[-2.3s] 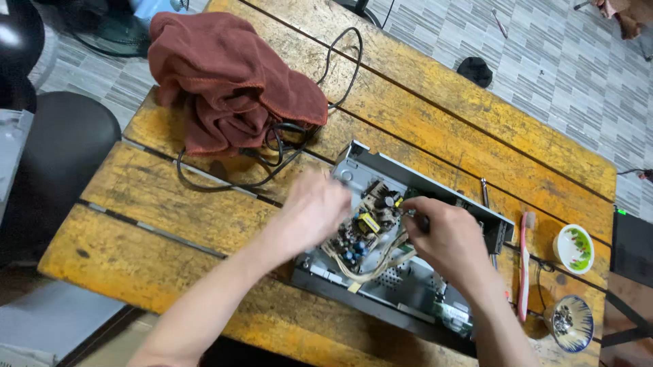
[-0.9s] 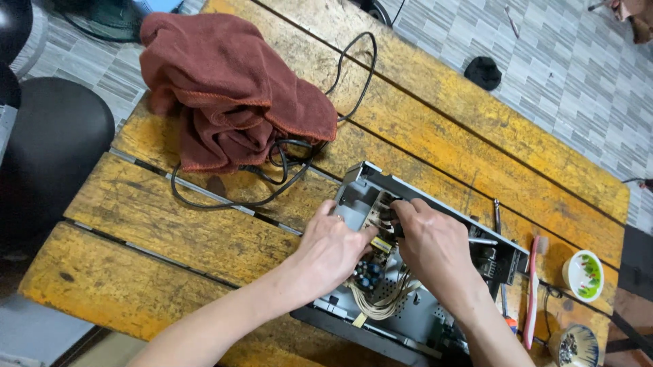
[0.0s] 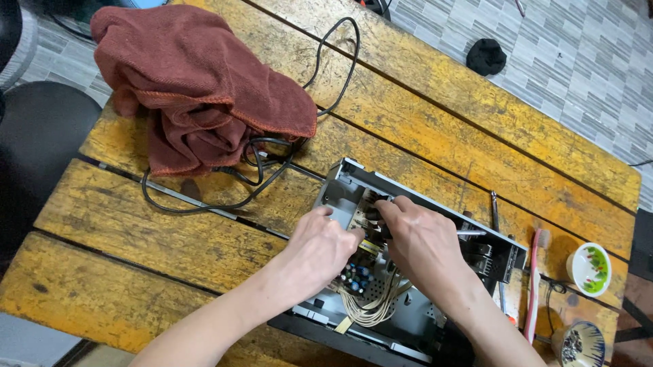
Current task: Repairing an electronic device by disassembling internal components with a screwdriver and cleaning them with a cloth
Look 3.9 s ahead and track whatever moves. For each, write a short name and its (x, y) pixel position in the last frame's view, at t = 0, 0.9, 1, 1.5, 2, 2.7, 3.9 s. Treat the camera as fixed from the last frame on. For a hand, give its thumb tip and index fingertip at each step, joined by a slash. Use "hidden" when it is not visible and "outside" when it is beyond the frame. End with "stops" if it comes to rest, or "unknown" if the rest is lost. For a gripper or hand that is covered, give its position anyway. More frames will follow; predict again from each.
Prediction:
small black-handled screwdriver: (467, 233) (467, 224) (468, 222) (467, 224) (468, 225) (438, 220) outside
power supply circuit board with wires: (366, 250) (369, 249) (369, 248) (370, 250) (371, 250) (372, 249) (376, 272)
left hand: (351, 240)/(355, 242) (344, 242)/(348, 249) (346, 243)/(350, 247) (342, 244)/(350, 250) (340, 247)/(349, 251) (333, 247)/(348, 254) outside/(430, 355)
right hand: (400, 236)/(383, 212) (401, 226)/(391, 222) (402, 223)/(393, 223) (400, 223)/(389, 218) (399, 223)/(391, 220) (415, 231)/(405, 223) outside

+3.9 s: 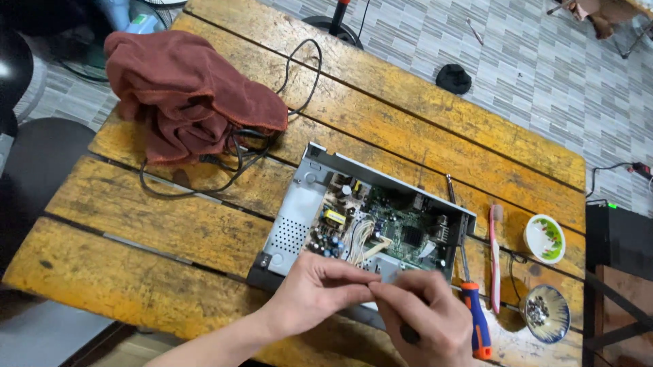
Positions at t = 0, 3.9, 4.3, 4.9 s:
blue and orange screwdriver: (468, 282) hidden (490, 351) (558, 306)
small black-handled screwdriver: (407, 328) (479, 303) stops
left hand: (374, 294)/(380, 280) (375, 275)/(385, 271) (367, 267)/(380, 255) (316, 247)/(328, 222)

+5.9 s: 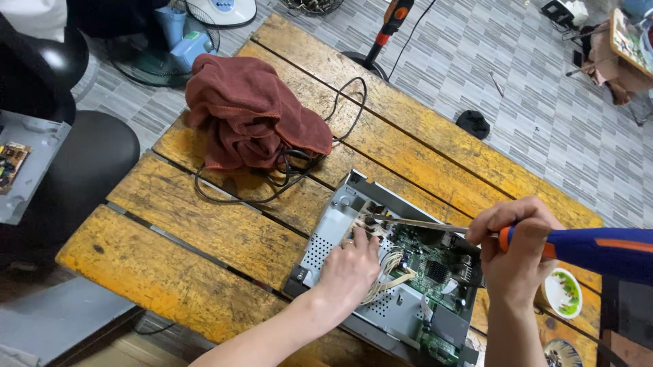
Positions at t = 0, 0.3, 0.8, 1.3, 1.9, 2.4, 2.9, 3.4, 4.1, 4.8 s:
blue and orange screwdriver: (502, 238) (486, 228) (474, 219) (469, 220) (466, 217) (456, 199) (453, 200) (451, 180) (464, 173) (467, 167)
power supply circuit board with wires: (367, 230) (370, 230) (371, 228) (371, 228) (371, 228) (371, 229) (373, 234) (373, 243) (362, 246) (368, 245)
left hand: (355, 255)/(371, 233) (357, 255)/(378, 235) (364, 253)/(380, 235) (368, 259)/(381, 236) (366, 257)/(380, 235) (365, 252)/(374, 232) (361, 255)/(380, 235) (335, 255)/(368, 224) (312, 249)/(364, 235) (321, 255)/(359, 239)
right hand: (543, 223)/(495, 228) (517, 209)/(479, 221) (501, 196)/(471, 215) (490, 201)/(463, 214) (485, 195)/(460, 213) (465, 183)/(447, 184) (449, 190)/(558, 124) (514, 172)/(522, 109) (496, 155)/(521, 119) (484, 142)/(544, 97)

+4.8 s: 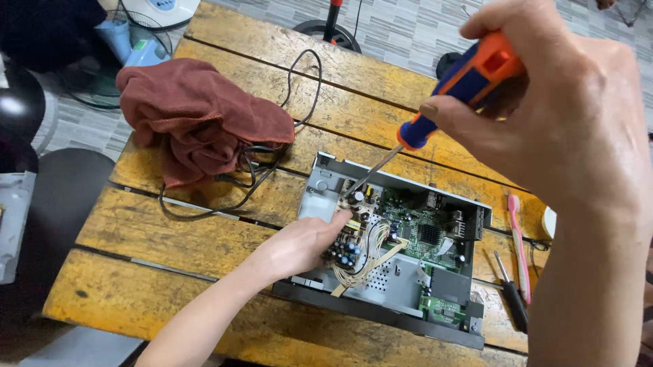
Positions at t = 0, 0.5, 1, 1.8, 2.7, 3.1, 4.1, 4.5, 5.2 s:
blue and orange screwdriver: (414, 134) (402, 125) (400, 140) (427, 150) (437, 152) (413, 171) (415, 154) (452, 165) (425, 174)
power supply circuit board with wires: (353, 226) (352, 225) (351, 227) (351, 243) stops
left hand: (306, 248)/(340, 224) (304, 250)/(345, 215) (308, 258)/(345, 217) (338, 229)/(323, 172) (329, 233)/(329, 218) (326, 232)/(326, 220) (331, 232)/(329, 219) (320, 208)/(322, 189) (374, 298)/(373, 301)
right hand: (427, 101)/(477, 34) (411, 100)/(453, 19) (410, 135)/(449, 38) (418, 111)/(510, 51) (432, 95)/(514, 52) (407, 133)/(478, 68) (429, 106)/(517, 29) (472, 134)/(576, 56) (433, 130)/(554, 72)

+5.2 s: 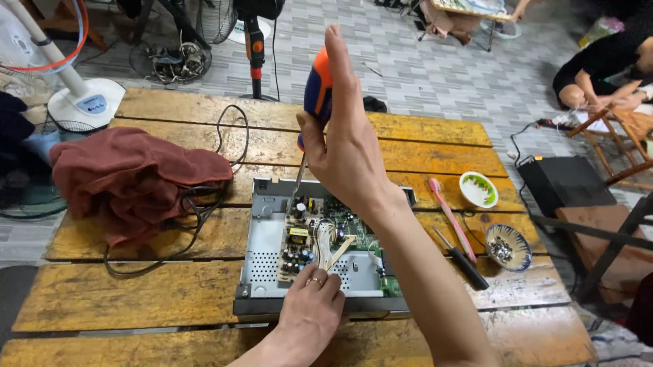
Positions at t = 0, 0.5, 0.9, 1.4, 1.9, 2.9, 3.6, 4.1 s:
blue and orange screwdriver: (307, 138) (301, 147) (293, 155) (297, 150) (297, 152) (301, 151) (290, 161) (288, 164)
left hand: (333, 290)/(334, 294) (339, 312)/(337, 318) (250, 218)/(240, 190) (267, 233)/(247, 190) (273, 235)/(247, 190) (275, 235)/(248, 191) (286, 232)/(246, 186) (326, 159)/(317, 126)
right hand: (308, 111)/(336, 41) (300, 134)/(312, 57) (296, 132)/(313, 55) (303, 125)/(313, 58) (303, 130)/(312, 59) (293, 115)/(331, 70) (280, 120)/(296, 72) (250, 158)/(208, 87)

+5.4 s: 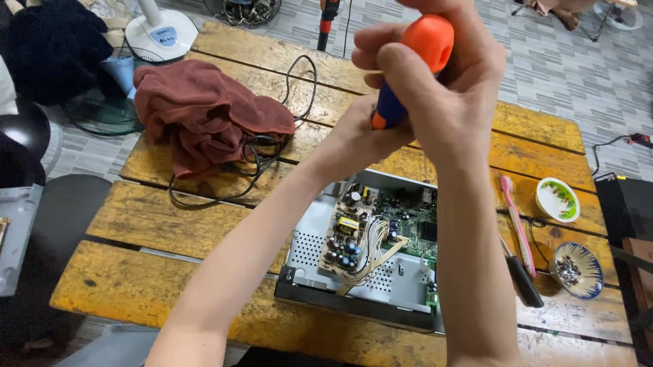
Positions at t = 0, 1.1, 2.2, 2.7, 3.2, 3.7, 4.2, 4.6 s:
blue and orange screwdriver: (390, 107) (408, 128) (396, 104) (376, 105) (528, 160) (552, 220) (564, 253) (563, 253)
left hand: (415, 133)/(391, 135) (432, 158)/(441, 120) (317, 164)/(314, 140) (317, 173)/(322, 150) (320, 177)/(326, 151) (323, 176)/(316, 145) (351, 229)/(352, 213) (352, 230)/(354, 215)
right hand: (390, 50)/(396, 3) (394, 48)/(410, 74) (369, 73)/(383, 84) (334, 79)/(344, 93) (611, 133)/(598, 149) unknown

